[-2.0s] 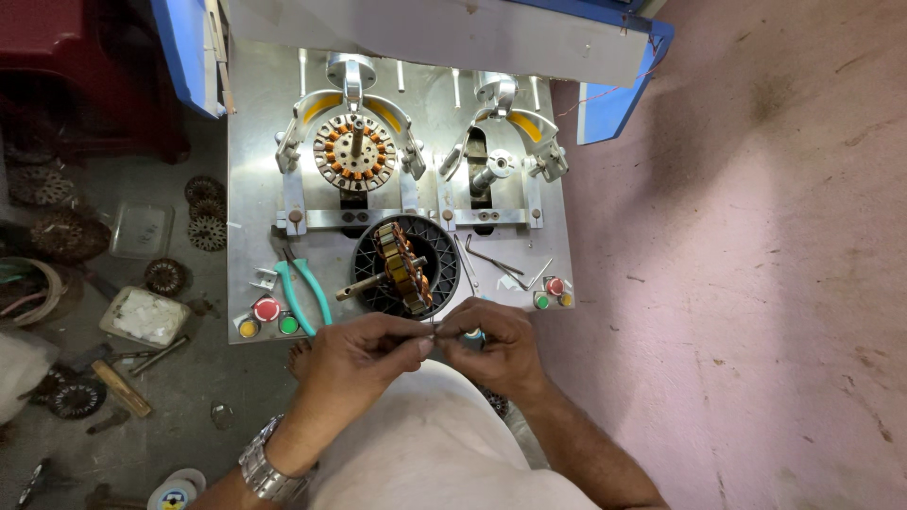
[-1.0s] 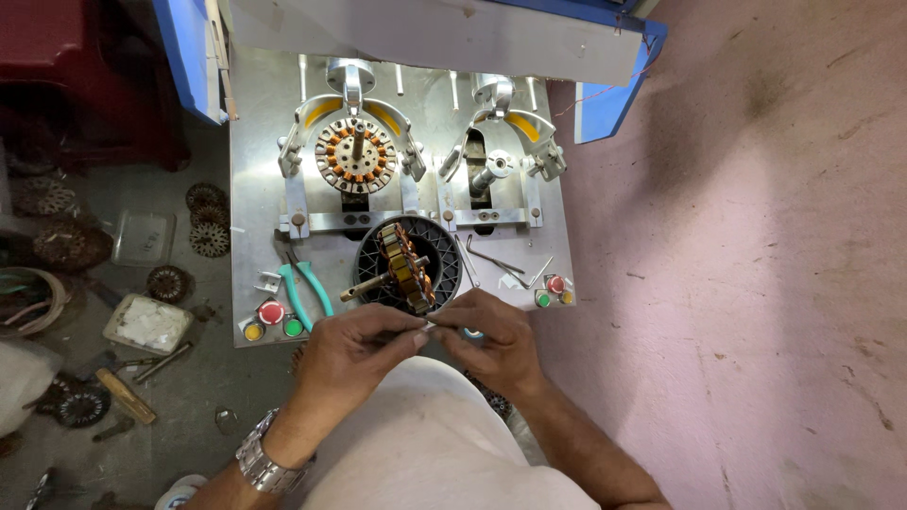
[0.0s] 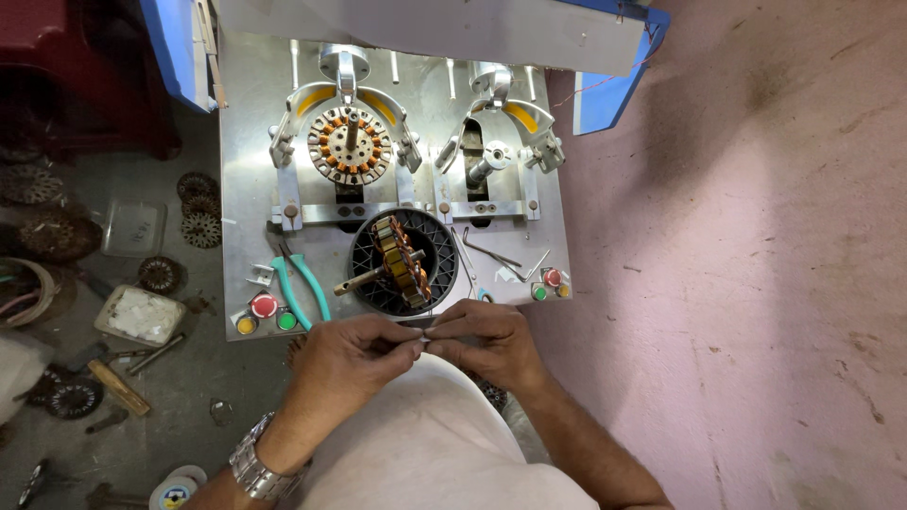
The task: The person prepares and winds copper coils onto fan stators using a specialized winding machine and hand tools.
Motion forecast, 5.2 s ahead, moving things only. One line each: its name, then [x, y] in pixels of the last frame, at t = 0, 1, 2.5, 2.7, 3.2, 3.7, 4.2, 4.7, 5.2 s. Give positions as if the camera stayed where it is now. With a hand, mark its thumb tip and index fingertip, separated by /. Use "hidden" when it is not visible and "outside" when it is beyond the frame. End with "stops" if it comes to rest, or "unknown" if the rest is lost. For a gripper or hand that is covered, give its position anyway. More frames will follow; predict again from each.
small folded white insulation paper: [424, 339] [417, 274] hidden hidden hidden hidden hidden hidden hidden
left hand: [414, 350]/[413, 337] [389, 293]/[384, 275] [388, 281]/[382, 262] [388, 283]/[383, 265] [385, 281]/[381, 265] [381, 284]/[381, 271] [382, 283]/[381, 265] [377, 270]/[375, 254] [396, 306]/[371, 213]
right hand: [434, 351]/[432, 334] [427, 285]/[425, 268] [417, 273]/[415, 260] [415, 274]/[412, 263] [416, 275]/[414, 263] [412, 272]/[408, 263] [407, 275]/[412, 257] [418, 262]/[424, 250] [472, 287]/[472, 281]

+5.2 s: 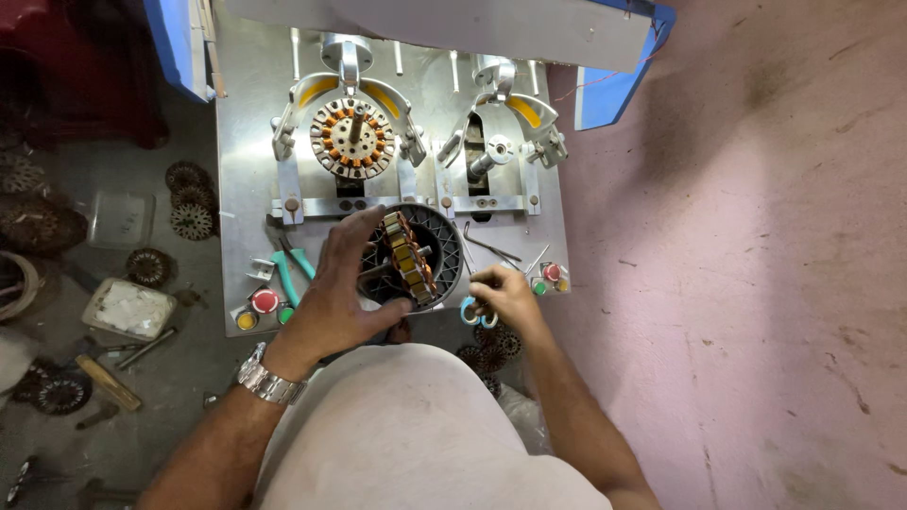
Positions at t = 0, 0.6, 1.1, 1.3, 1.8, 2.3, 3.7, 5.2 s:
copper-wound stator with yellow rim: [407, 256] [425, 258] [431, 260] [431, 260] [444, 263] [438, 262] [419, 263] [416, 262]
green-handled screwdriver: hidden hidden hidden [467, 268] [517, 297] [484, 296] [478, 328] [496, 304]
blue-handled scissors: [473, 286] [517, 267] stops
left hand: [403, 305]/[379, 212] [432, 309]/[424, 216] [437, 308]/[435, 218] [439, 296]/[435, 217] [441, 299]/[446, 216] [443, 292]/[447, 221] [412, 288]/[419, 236] [410, 292]/[412, 242]
right hand: [474, 285]/[473, 279] [448, 286]/[454, 275] [434, 288]/[443, 278] [456, 291]/[466, 274] [482, 292]/[498, 280] [454, 284]/[471, 273] [441, 306]/[473, 304] [450, 292]/[478, 288]

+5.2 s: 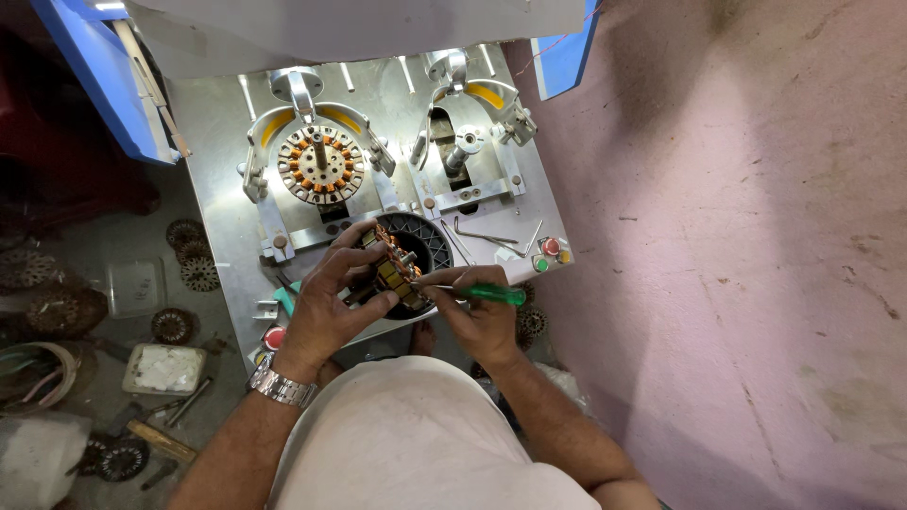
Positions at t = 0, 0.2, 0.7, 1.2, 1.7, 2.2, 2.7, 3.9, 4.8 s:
green-handled screwdriver: [482, 292] [466, 294] [466, 298] [428, 280] [443, 255] [431, 223] [437, 258] [463, 263] [463, 263]
left hand: [394, 299]/[384, 250] [391, 298]/[380, 250] [398, 312]/[362, 267] [405, 311]/[369, 298] [397, 309]/[372, 296] [396, 304]/[366, 294] [394, 308]/[368, 297] [361, 332]/[331, 313] [152, 417]/[124, 405]
right hand: [435, 290]/[460, 280] [423, 292]/[445, 281] [427, 291]/[444, 282] [406, 282]/[410, 263] [411, 271]/[420, 251] [402, 255]/[414, 221] [402, 272]/[410, 254] [476, 276]/[477, 268] [443, 300]/[452, 270]

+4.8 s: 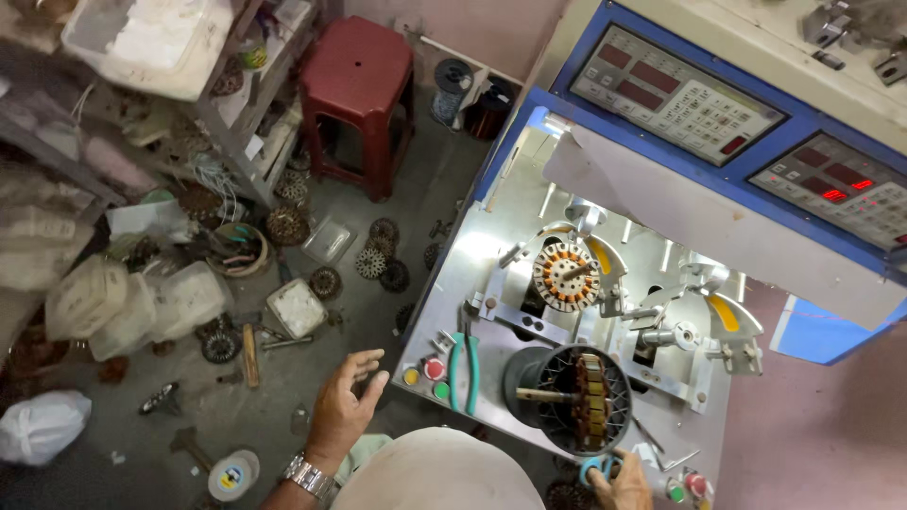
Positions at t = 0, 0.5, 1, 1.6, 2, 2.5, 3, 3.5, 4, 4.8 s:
left hand: [385, 376]/[377, 353] [341, 335]/[344, 320] [420, 427]/[426, 416] outside outside outside outside/[507, 509] outside/[517, 503] outside outside
right hand: [591, 463]/[617, 444] [552, 473]/[576, 472] outside outside outside outside outside outside outside outside

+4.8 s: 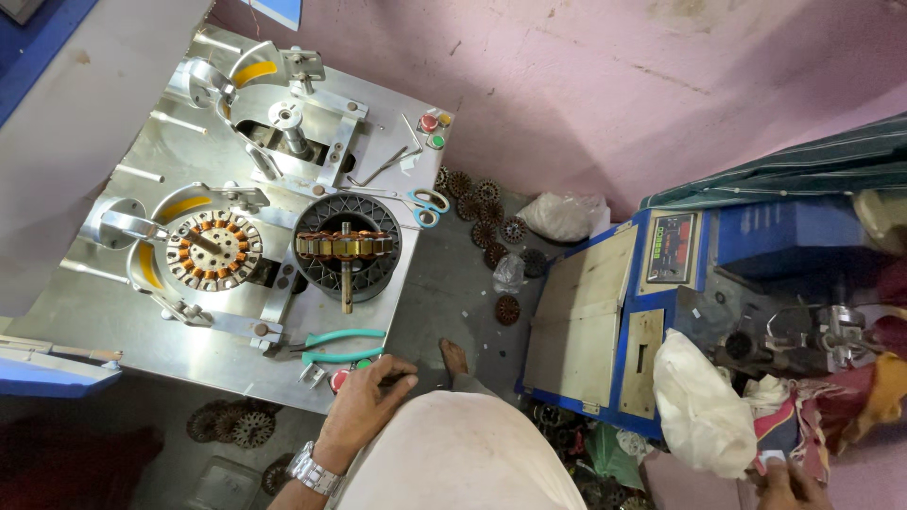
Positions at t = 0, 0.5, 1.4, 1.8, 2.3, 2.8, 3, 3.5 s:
blue-handled scissors: [407, 200] [407, 200] [407, 200] [407, 200] [401, 218] [410, 206] [417, 230] [417, 217]
small white insulation paper piece: [772, 458] [488, 238] [406, 159] [434, 229] [393, 319] [336, 316] [326, 269] [334, 192]
left hand: [415, 379]/[411, 371] [381, 369]/[375, 362] [424, 300]/[413, 300] [438, 232]/[421, 224] [395, 322]/[383, 315] [339, 327]/[322, 315] [331, 281]/[315, 268] [342, 201]/[329, 195]
right hand: [769, 438]/[776, 435] [490, 239]/[488, 232] [409, 157]/[397, 153] [448, 222]/[431, 215] [426, 239]/[414, 221] [427, 229]/[406, 195] [465, 274]/[404, 221] [464, 263]/[402, 212]

